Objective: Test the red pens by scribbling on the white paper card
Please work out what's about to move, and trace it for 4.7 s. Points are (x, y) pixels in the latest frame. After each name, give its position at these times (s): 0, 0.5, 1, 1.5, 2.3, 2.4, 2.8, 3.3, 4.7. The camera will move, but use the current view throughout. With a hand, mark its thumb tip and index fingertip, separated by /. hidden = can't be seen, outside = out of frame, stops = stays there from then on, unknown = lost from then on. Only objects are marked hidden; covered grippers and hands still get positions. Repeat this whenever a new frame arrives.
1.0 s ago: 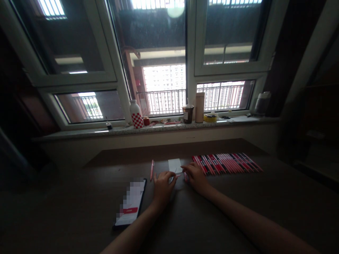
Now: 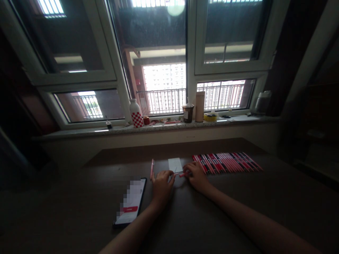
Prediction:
red pen barrel: (184, 174) (185, 172) (182, 173) (180, 176) (185, 165) (186, 165) (186, 166) (186, 166) (182, 176)
right hand: (188, 173)/(183, 173) (188, 172)/(185, 172) (185, 174)/(181, 173) (184, 175)/(179, 175) (185, 168)/(185, 165) (186, 167)/(186, 164) (186, 167)/(186, 164) (187, 166)/(186, 165) (184, 173)/(181, 174)

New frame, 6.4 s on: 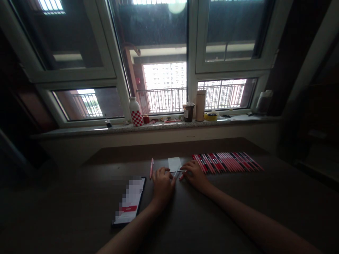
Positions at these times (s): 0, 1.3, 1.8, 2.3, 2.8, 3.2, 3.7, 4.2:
left hand: (174, 177)/(173, 179) (170, 178)/(172, 173) (170, 178)/(171, 176) (169, 176)/(171, 176) (168, 174)/(170, 173) (170, 174)/(172, 174) (172, 174)/(173, 174) (167, 174)/(168, 172)

